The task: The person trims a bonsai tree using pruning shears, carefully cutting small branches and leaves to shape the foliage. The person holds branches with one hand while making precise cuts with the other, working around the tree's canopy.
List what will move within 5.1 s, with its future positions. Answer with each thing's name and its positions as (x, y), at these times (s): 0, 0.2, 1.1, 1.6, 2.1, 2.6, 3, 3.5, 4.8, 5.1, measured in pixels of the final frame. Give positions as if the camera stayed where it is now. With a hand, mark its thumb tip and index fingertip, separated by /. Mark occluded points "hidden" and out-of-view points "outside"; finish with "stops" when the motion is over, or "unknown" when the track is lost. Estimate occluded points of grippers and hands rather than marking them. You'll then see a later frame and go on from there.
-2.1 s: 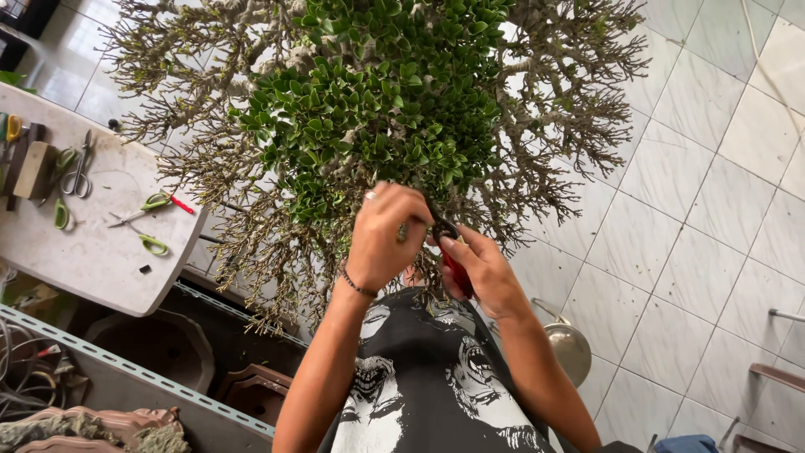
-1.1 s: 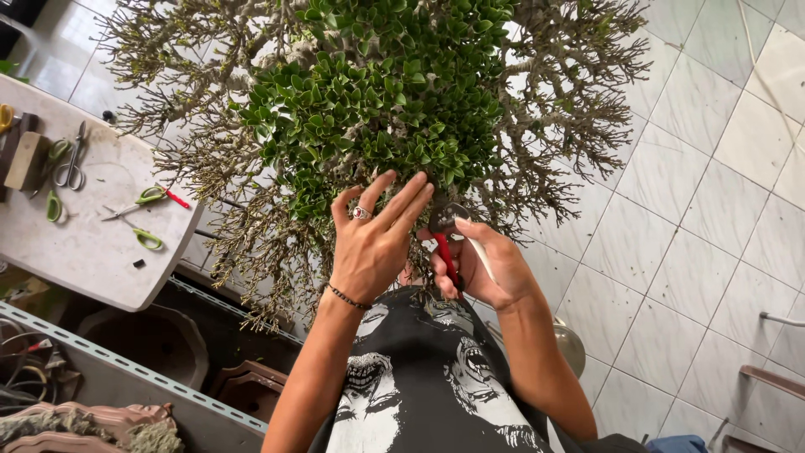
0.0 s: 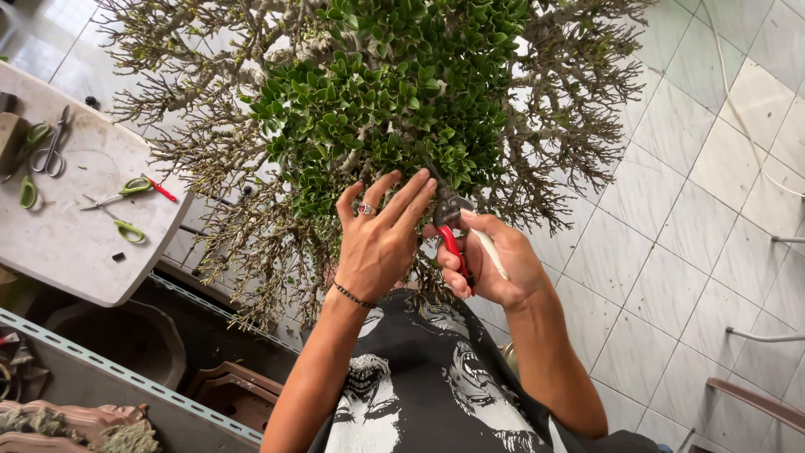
red-and-white-handled pruning shears: (457, 226) (457, 225) (436, 234) (436, 235) (448, 226) (442, 229) (443, 228) (436, 227) (438, 237) (440, 238)
left hand: (402, 220)/(435, 183) (402, 220)/(435, 183) (397, 219)/(424, 190) (398, 219)/(425, 193) (398, 210)/(429, 183) stops
right hand: (467, 216)/(437, 232) (468, 217)/(436, 231) (439, 227)/(415, 242) (442, 224)/(418, 239) (457, 212)/(429, 229) (449, 219)/(432, 237) (448, 214)/(430, 232) (437, 214)/(420, 234) (432, 215)/(425, 234) (431, 221)/(427, 248)

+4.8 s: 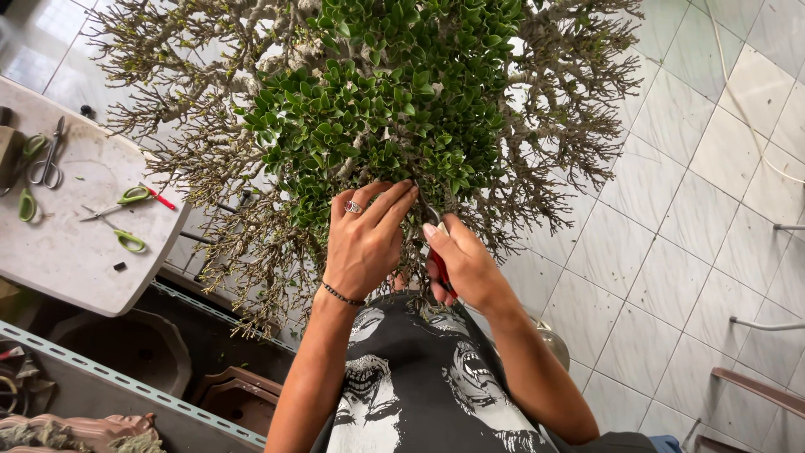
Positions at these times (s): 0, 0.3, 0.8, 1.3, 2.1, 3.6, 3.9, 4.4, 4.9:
red-and-white-handled pruning shears: (435, 247) (437, 248) (432, 245) (433, 227) (434, 240) (459, 221) (456, 216) (469, 222) (464, 211)
left hand: (393, 215)/(417, 191) (394, 218)/(418, 202) (392, 224)/(415, 203) (389, 213)/(415, 181) (382, 218)/(413, 195) (383, 181)/(382, 178) stops
right hand: (428, 225)/(422, 244) (427, 232)/(424, 258) (428, 242)/(425, 247) (437, 210)/(408, 229) (437, 229)/(407, 241) (448, 224)/(467, 193) (448, 217)/(463, 190) (456, 238)/(459, 214) (447, 223)/(453, 204)

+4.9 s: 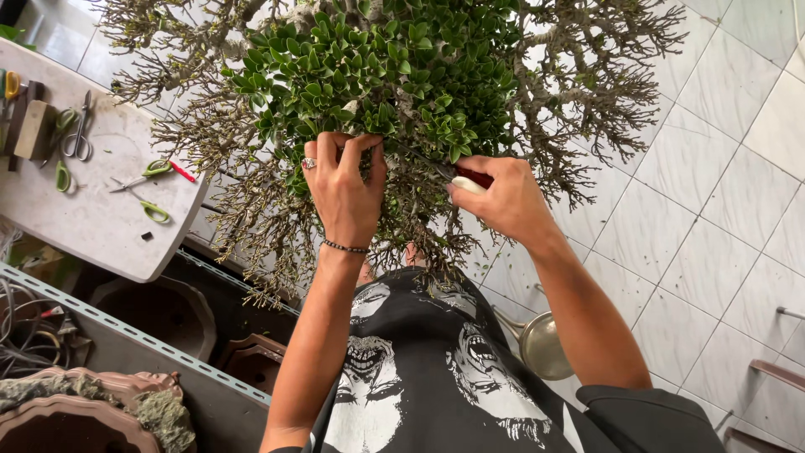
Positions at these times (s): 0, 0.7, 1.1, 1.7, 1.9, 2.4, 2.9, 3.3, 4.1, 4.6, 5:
red-and-white-handled pruning shears: (465, 177) (457, 186) (456, 185) (459, 186) (460, 188) (457, 181) (457, 184) (470, 224) (482, 235) (462, 185) (456, 174)
left hand: (373, 145)/(374, 141) (375, 146)/(376, 144) (375, 147)/(376, 145) (374, 146)/(375, 143) (382, 146)/(378, 142) (383, 148)/(378, 148) (377, 146)/(370, 144) (367, 142)/(375, 158) (367, 161)/(369, 165) (272, 357)/(258, 349) (293, 356)/(271, 327)
right hand: (447, 190)/(455, 170) (445, 187)/(465, 157) (443, 188)/(463, 163) (450, 187)/(463, 162) (446, 199)/(452, 171) (442, 193)/(448, 173) (439, 196)/(451, 171) (450, 237)/(463, 203) (461, 245)/(473, 215) (455, 196)/(471, 146) (452, 185)/(466, 141)

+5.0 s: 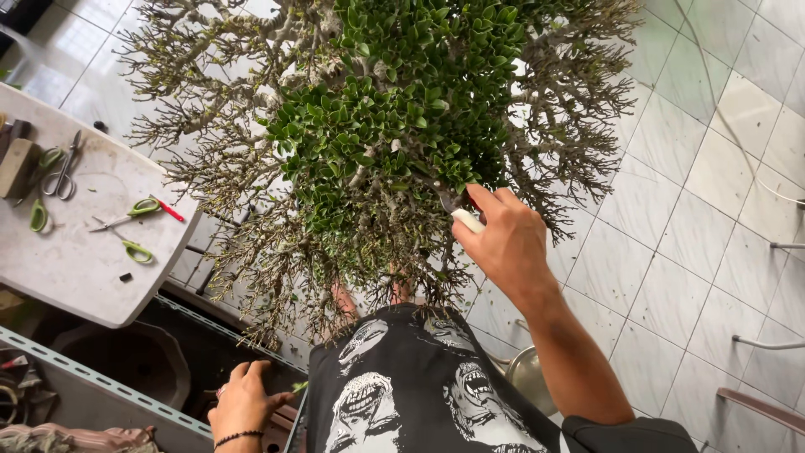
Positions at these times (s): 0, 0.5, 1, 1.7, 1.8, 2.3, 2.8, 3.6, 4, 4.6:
red-and-white-handled pruning shears: (463, 211) (486, 203) (464, 205) (452, 212) (449, 210) (453, 210) (461, 200) (460, 182) (453, 176) (460, 193)
left hand: (293, 396)/(269, 367) (353, 234)/(352, 209) (378, 165)/(383, 152) (379, 176)/(376, 166) (374, 177)/(372, 171) (374, 182)/(371, 176) (377, 187)/(378, 180) (372, 181)/(369, 175) (371, 182)/(368, 176) (375, 185)/(374, 180)
right hand: (460, 221)/(471, 183) (477, 215)/(493, 181) (462, 218)/(469, 175) (452, 226)/(461, 185) (450, 227)/(456, 186) (448, 223)/(457, 193) (454, 212)/(463, 191) (455, 195)/(462, 190) (451, 191)/(464, 189) (462, 209)/(471, 221)

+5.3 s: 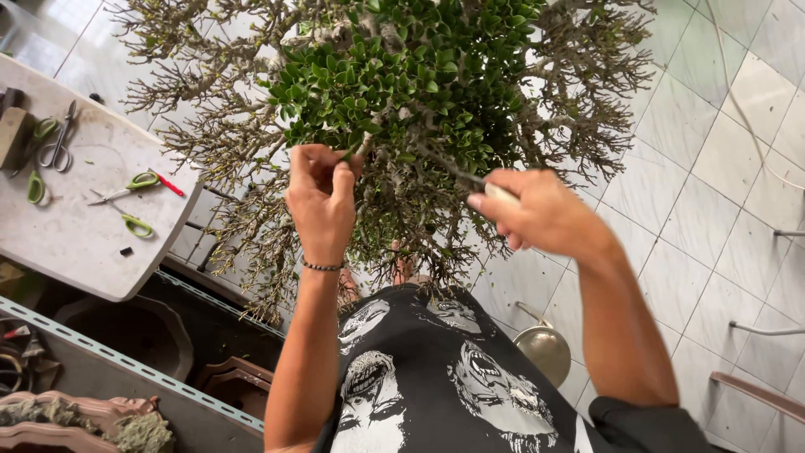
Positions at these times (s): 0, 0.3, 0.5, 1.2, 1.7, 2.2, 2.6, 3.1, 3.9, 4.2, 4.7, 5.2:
red-and-white-handled pruning shears: (485, 187) (452, 202) (449, 200) (451, 196) (452, 199) (444, 190) (458, 204) (441, 205) (490, 136) (468, 114) (463, 111) (458, 117)
left hand: (338, 167)/(337, 159) (377, 167)/(375, 160) (387, 162)/(380, 155) (384, 157)/(381, 154) (385, 156)/(383, 146) (383, 151)/(382, 147) (388, 157)/(382, 152) (387, 160)/(384, 156) (400, 136)/(391, 121) (391, 147)/(386, 134) stops
right hand: (479, 198)/(478, 209) (445, 212)/(459, 179) (444, 212)/(455, 179) (439, 201)/(444, 191) (443, 209)/(437, 208) (435, 202)/(427, 204) (447, 203)/(449, 189) (441, 215)/(446, 171) (508, 148)/(487, 121) (486, 123)/(472, 120) (484, 118)/(464, 116) (476, 128)/(461, 115)

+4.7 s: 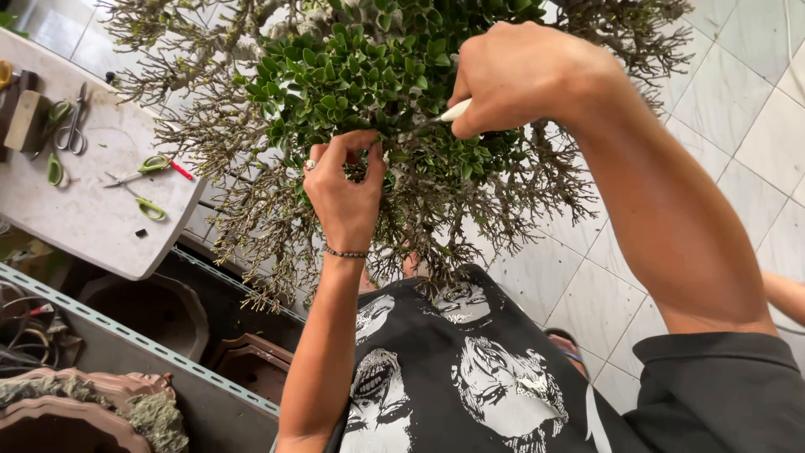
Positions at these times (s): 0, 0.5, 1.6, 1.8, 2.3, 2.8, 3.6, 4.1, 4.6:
red-and-white-handled pruning shears: (450, 115) (447, 120) (456, 127) (461, 123) (443, 121) (452, 98) (463, 120) (467, 101) (449, 118)
left hand: (377, 149)/(372, 136) (375, 147)/(370, 136) (377, 147)/(371, 136) (376, 149)/(369, 136) (380, 149)/(373, 136) (376, 149)/(370, 139) (373, 142)/(370, 111) (280, 216)/(273, 210) (270, 362)/(263, 355)
right hand: (472, 126)/(454, 118) (464, 135)/(451, 116) (477, 139)/(452, 112) (481, 134)/(458, 113) (455, 132)/(478, 124) (467, 85)/(439, 70) (473, 111)/(448, 98) (473, 84)/(447, 80) (453, 107)/(429, 89)

